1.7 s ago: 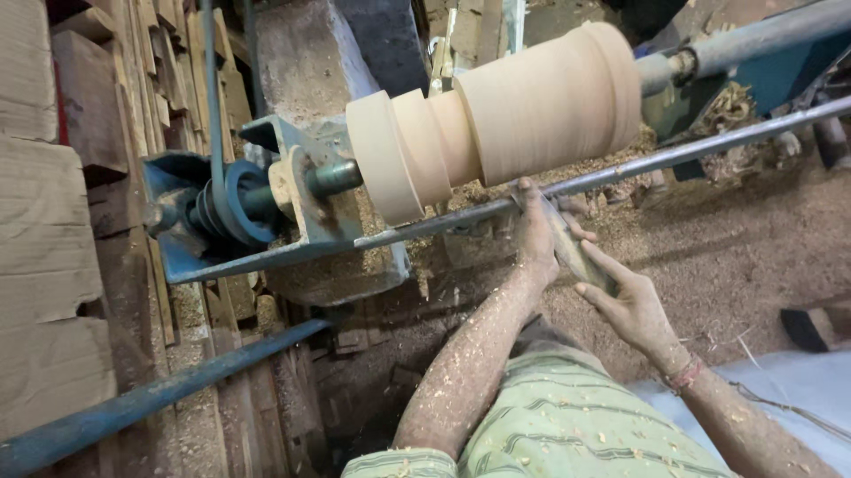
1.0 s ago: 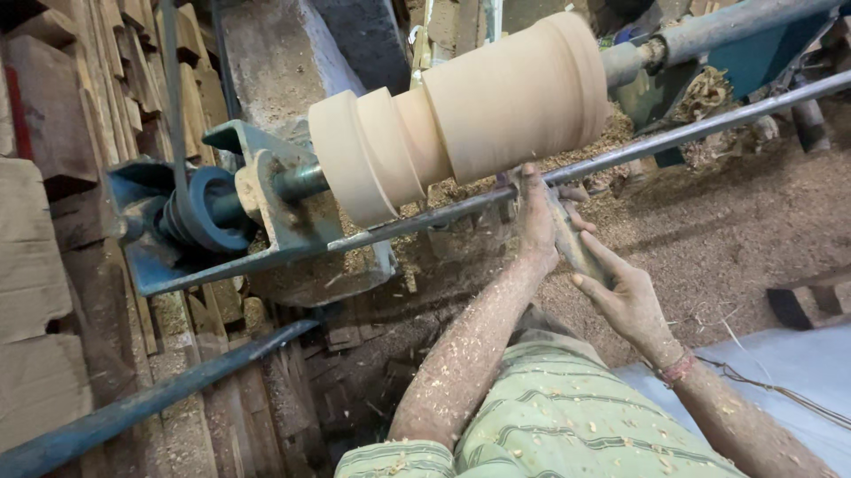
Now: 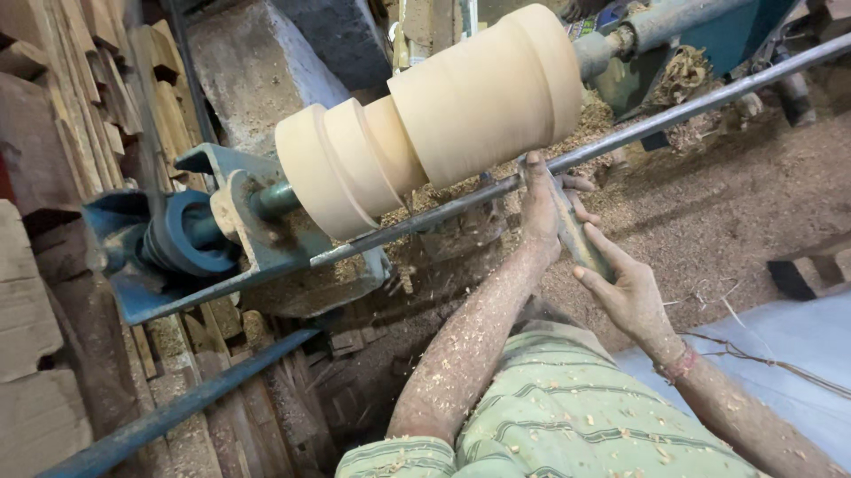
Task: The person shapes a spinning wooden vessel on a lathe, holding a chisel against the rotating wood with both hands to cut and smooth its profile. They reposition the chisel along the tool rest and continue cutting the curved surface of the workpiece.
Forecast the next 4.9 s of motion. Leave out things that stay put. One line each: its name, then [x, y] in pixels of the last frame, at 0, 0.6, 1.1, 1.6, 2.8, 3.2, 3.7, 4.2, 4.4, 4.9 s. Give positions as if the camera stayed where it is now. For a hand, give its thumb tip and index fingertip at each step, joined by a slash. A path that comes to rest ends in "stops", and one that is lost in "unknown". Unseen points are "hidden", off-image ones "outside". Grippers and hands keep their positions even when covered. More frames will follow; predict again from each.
wood-turning chisel: [568, 226] [563, 229] [564, 235] [562, 236] [574, 218] [582, 217] [560, 227] [542, 236] [535, 236] [522, 235]
left hand: [528, 158]/[579, 185] [522, 165]/[582, 197] [533, 157]/[584, 197] [544, 153]/[588, 202] [556, 139]/[588, 164] [551, 143]/[592, 173] [520, 160]/[559, 184] [500, 168]/[541, 188] [492, 171]/[524, 182] [473, 175]/[521, 191]
right hand: [578, 273]/[591, 228] [572, 278]/[588, 234] [564, 282]/[584, 240] [553, 282]/[581, 238] [565, 274]/[598, 228] [586, 270]/[609, 224] [567, 278]/[583, 231] [552, 282]/[561, 234] [549, 283]/[556, 233] [542, 280]/[545, 231]

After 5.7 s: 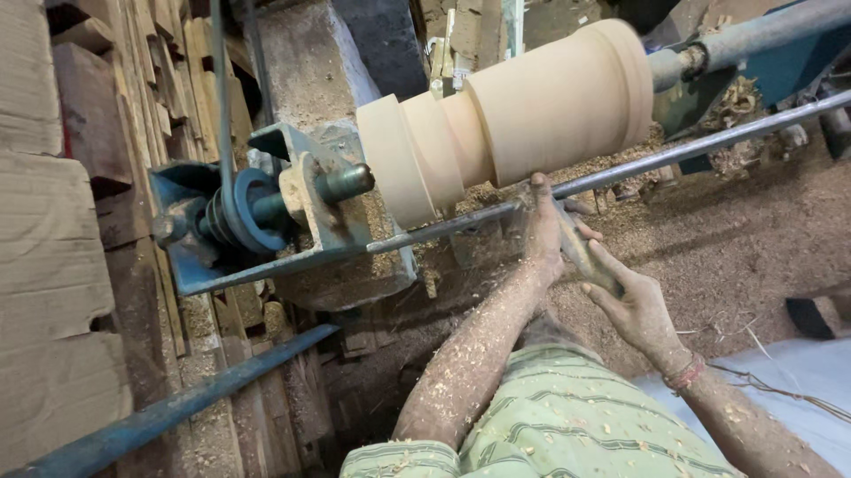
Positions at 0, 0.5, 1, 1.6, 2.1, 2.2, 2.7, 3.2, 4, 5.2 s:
wood-turning chisel: [574, 246] [594, 241] [607, 238] [610, 240] [557, 250] [556, 251] [555, 244] [553, 240] [574, 243] [597, 245]
left hand: [534, 181]/[570, 197] [559, 174]/[597, 193] [574, 169]/[606, 187] [580, 159]/[621, 192] [514, 188]/[557, 204] [510, 190]/[557, 203] [505, 188]/[544, 196] [508, 181]/[553, 194] [538, 175]/[582, 198] [566, 175]/[598, 198]
right hand: [586, 290]/[597, 243] [605, 287]/[619, 242] [615, 284]/[630, 239] [605, 285]/[630, 239] [569, 296]/[578, 251] [568, 296]/[575, 251] [572, 291]/[579, 242] [567, 287]/[576, 239] [581, 290]/[596, 244] [596, 294]/[615, 252]

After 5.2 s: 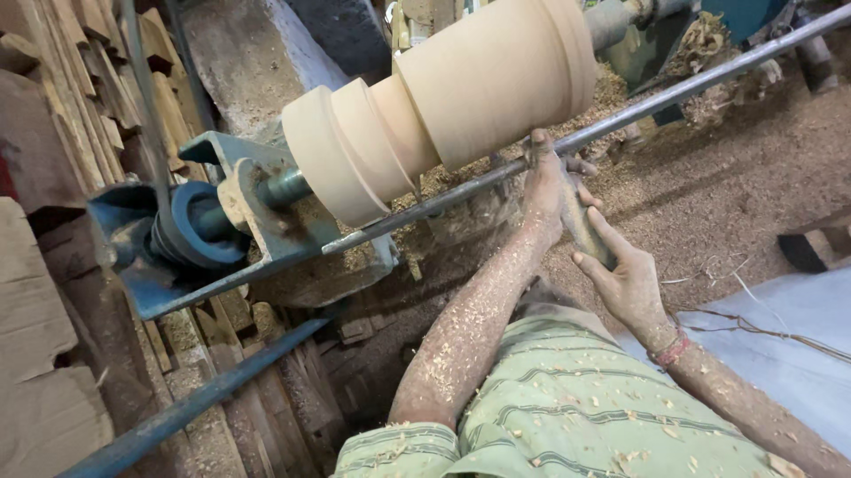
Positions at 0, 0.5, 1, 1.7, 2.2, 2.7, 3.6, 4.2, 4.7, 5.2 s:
wood-turning chisel: [573, 208] [574, 211] [573, 216] [579, 201] [570, 205] [549, 213] [531, 211] [601, 232] [567, 197] [523, 205]
left hand: [533, 139]/[572, 158] [539, 138]/[580, 158] [546, 131]/[588, 166] [569, 116]/[587, 130] [535, 131]/[574, 159] [506, 146]/[550, 167] [473, 155]/[515, 158] [491, 285]/[479, 276] [538, 146]/[583, 164] [474, 152]/[527, 162]
right hand: [577, 259]/[593, 213] [577, 261]/[596, 213] [570, 262]/[594, 216] [566, 254]/[599, 210] [575, 254]/[595, 210] [557, 262]/[572, 215] [547, 259]/[552, 206] [627, 276]/[630, 228] [567, 252]/[590, 208] [534, 258]/[544, 212]

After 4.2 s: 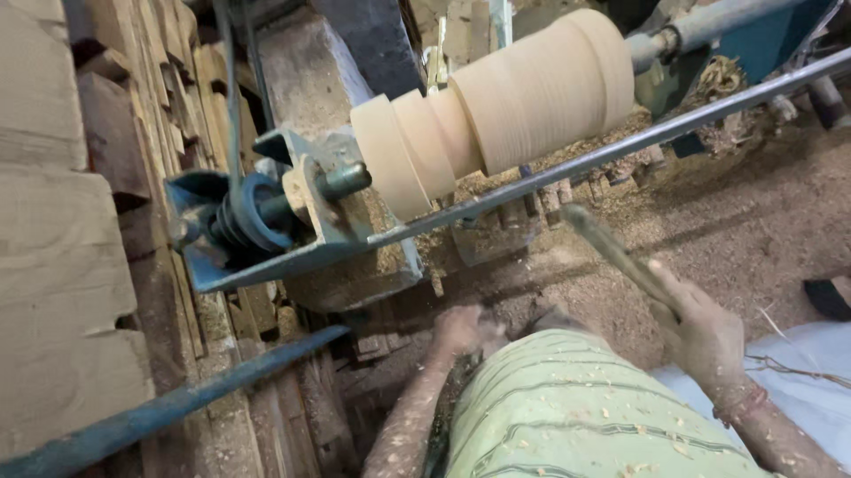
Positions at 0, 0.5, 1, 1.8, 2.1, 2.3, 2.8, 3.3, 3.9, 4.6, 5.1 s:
wood-turning chisel: [622, 260] [590, 226] [547, 231] [567, 225] [577, 224] [577, 230] [586, 230] [596, 230] [601, 228] [606, 231] [612, 227]
left hand: [511, 309]/[499, 302] [564, 175]/[605, 195] [503, 178]/[551, 192] [516, 175]/[563, 182] [526, 171]/[569, 178] [532, 170]/[574, 181] [552, 163]/[596, 189] [562, 162]/[601, 181] [579, 157]/[606, 184] [599, 152]/[619, 177] [615, 143]/[642, 210]
right hand: [649, 305]/[652, 257] [588, 279]/[611, 238] [556, 283]/[567, 239] [586, 270]/[592, 224] [596, 273]/[603, 226] [590, 277]/[600, 228] [595, 277]/[609, 230] [599, 278]/[617, 233] [600, 278]/[623, 234] [595, 281]/[627, 239] [593, 277]/[630, 236]

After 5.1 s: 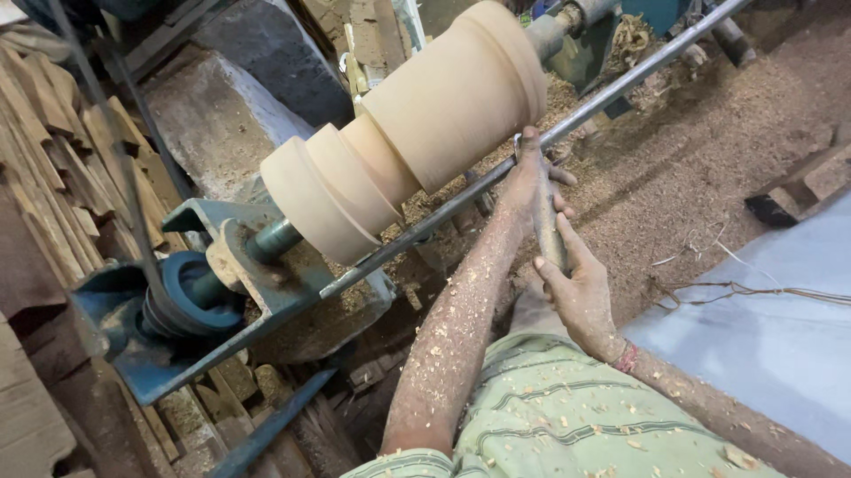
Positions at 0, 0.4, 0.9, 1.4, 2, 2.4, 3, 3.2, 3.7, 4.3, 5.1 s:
wood-turning chisel: [544, 211] [547, 204] [550, 195] [556, 172] [565, 143] [593, 132] [629, 31] outside outside outside outside
left hand: [525, 131]/[569, 186] [530, 124]/[571, 171] [534, 114]/[574, 161] [539, 89]/[569, 123] [533, 65]/[561, 88] [558, 57]/[589, 87] outside outside outside outside outside
right hand: [538, 264]/[562, 216] [537, 259]/[565, 210] [540, 247]/[567, 196] [548, 224]/[576, 174] [566, 198]/[584, 148] [601, 184]/[614, 137] [658, 84]/[661, 27] [670, 51]/[678, 2] [720, 31]/outside [765, 38]/outside outside

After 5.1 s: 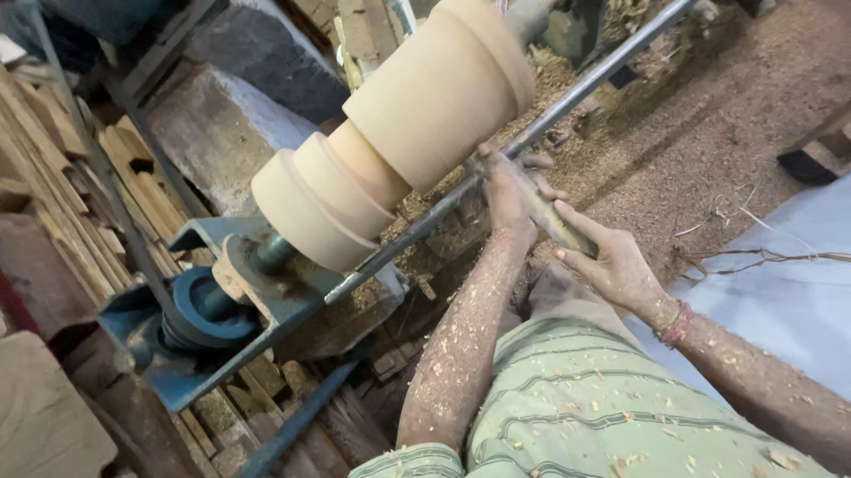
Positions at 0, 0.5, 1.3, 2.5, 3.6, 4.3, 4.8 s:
wood-turning chisel: [539, 207] [552, 201] [557, 203] [537, 217] [516, 213] [508, 217] [497, 215]
left hand: [478, 150]/[525, 152] [501, 126]/[555, 141] [505, 121]/[561, 146] [479, 148]/[547, 168] [452, 153]/[517, 162] [439, 159]/[502, 162] [423, 166]/[486, 163]
right hand: [560, 258]/[561, 204] [561, 263]/[576, 203] [569, 263]/[584, 203] [556, 275]/[561, 216] [541, 271]/[542, 211] [536, 274]/[533, 212] [531, 269]/[523, 207]

